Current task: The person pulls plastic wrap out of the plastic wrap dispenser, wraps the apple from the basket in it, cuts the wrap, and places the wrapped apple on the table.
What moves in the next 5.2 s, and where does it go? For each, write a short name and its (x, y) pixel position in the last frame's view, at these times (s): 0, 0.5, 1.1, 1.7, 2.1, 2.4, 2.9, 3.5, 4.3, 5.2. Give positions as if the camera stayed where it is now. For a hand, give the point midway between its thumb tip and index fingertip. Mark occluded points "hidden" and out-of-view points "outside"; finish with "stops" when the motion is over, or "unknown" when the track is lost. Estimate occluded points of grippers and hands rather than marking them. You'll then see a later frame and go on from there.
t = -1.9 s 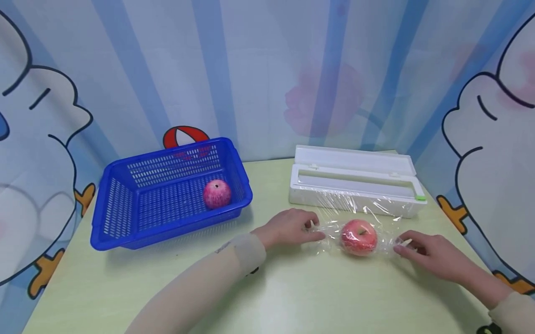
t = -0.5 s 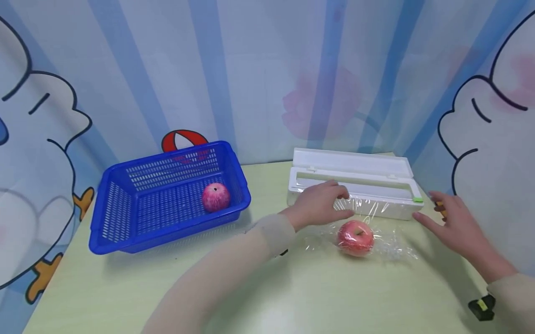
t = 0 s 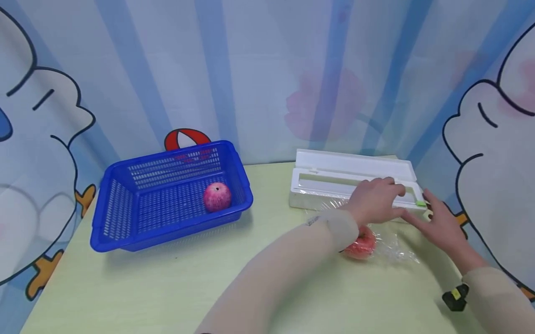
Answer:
left hand: (394, 201) (400, 198) (394, 200) (398, 202) (399, 204) (401, 202) (404, 202) (401, 200) (373, 193) (313, 184)

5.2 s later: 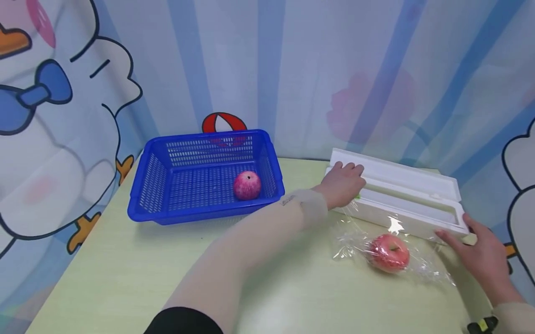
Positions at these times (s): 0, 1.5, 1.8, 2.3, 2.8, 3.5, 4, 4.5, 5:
sheet of clear plastic wrap: (390, 244) (390, 244) (390, 244) (391, 249) (391, 251) (391, 253) (393, 253) (399, 257) (397, 252)
left hand: (348, 187) (346, 193) (344, 194) (343, 203) (344, 219) (341, 231) (340, 236) (386, 239) (384, 246)
right hand: (440, 216) (439, 214) (438, 217) (434, 231) (434, 247) (427, 267) (426, 267) (407, 245) (397, 244)

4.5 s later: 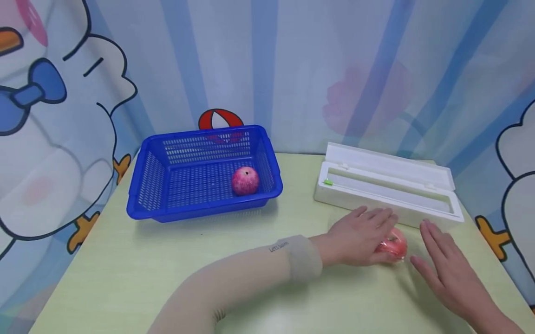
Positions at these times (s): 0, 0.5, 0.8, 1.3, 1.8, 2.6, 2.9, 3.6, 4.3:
red apple: (393, 246) (395, 245) (394, 244) (395, 246) (379, 242) (349, 221) (346, 217) (343, 211) (346, 210)
sheet of clear plastic wrap: (395, 248) (394, 243) (393, 243) (395, 244) (378, 242) (350, 223) (346, 220) (344, 215) (347, 214)
left hand: (383, 231) (381, 238) (379, 237) (382, 239) (367, 234) (342, 217) (337, 214) (335, 207) (338, 206)
right hand: (403, 235) (393, 234) (390, 237) (394, 234) (380, 229) (355, 214) (353, 210) (351, 211) (355, 205)

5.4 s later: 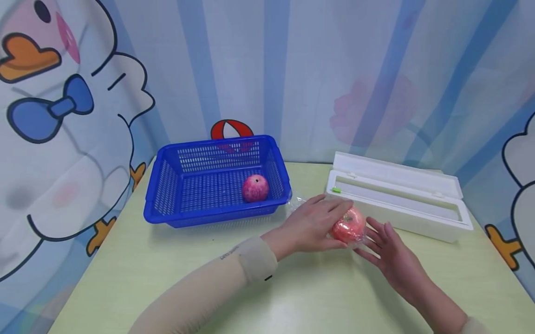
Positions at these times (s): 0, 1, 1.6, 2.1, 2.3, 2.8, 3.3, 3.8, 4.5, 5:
red apple: (349, 225) (340, 227) (341, 222) (344, 219) (342, 218) (340, 218) (336, 220) (337, 217) (334, 216) (333, 218)
sheet of clear plastic wrap: (349, 229) (340, 228) (342, 224) (344, 221) (342, 220) (340, 220) (336, 222) (337, 219) (334, 218) (332, 220)
left hand: (343, 221) (324, 220) (328, 216) (314, 201) (314, 202) (318, 203) (319, 205) (318, 201) (312, 200) (313, 202)
right hand: (361, 215) (344, 218) (345, 212) (348, 208) (346, 207) (342, 209) (338, 211) (330, 212) stops

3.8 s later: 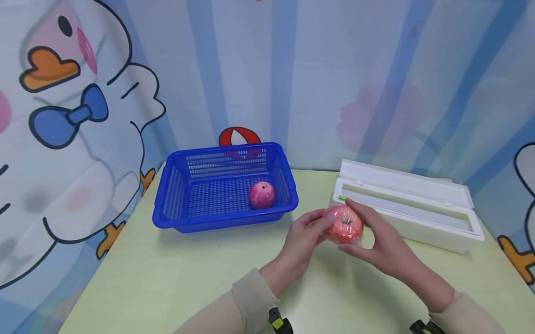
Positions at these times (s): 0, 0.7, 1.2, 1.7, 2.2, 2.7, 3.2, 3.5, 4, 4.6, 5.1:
red apple: (344, 225) (340, 224) (340, 226) (329, 232) (302, 239) (264, 245) (253, 247) stops
sheet of clear plastic wrap: (344, 226) (341, 225) (339, 228) (330, 233) (302, 240) (264, 246) (254, 248) stops
left hand: (324, 208) (318, 207) (319, 209) (312, 213) (292, 227) (257, 233) (247, 236) (246, 237) (246, 234) (295, 221) (342, 207)
right hand: (336, 219) (334, 219) (334, 220) (323, 226) (299, 234) (264, 239) (254, 240) (254, 242) (267, 242) (314, 236) (358, 222)

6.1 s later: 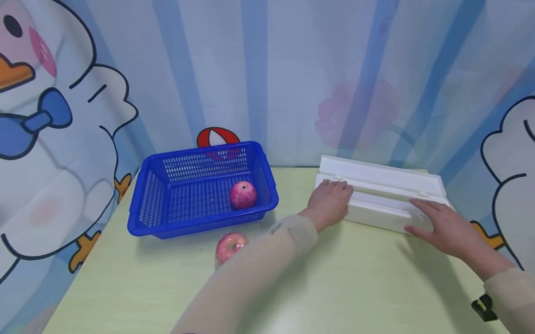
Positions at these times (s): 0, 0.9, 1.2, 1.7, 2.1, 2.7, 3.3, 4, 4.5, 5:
left hand: (340, 197) (332, 199) (331, 198) (333, 197) (333, 196) (335, 194) (336, 192) (338, 179) (338, 170) (343, 159)
right hand: (395, 213) (400, 217) (400, 218) (402, 219) (403, 217) (404, 217) (405, 217) (411, 199) (419, 186) (430, 175)

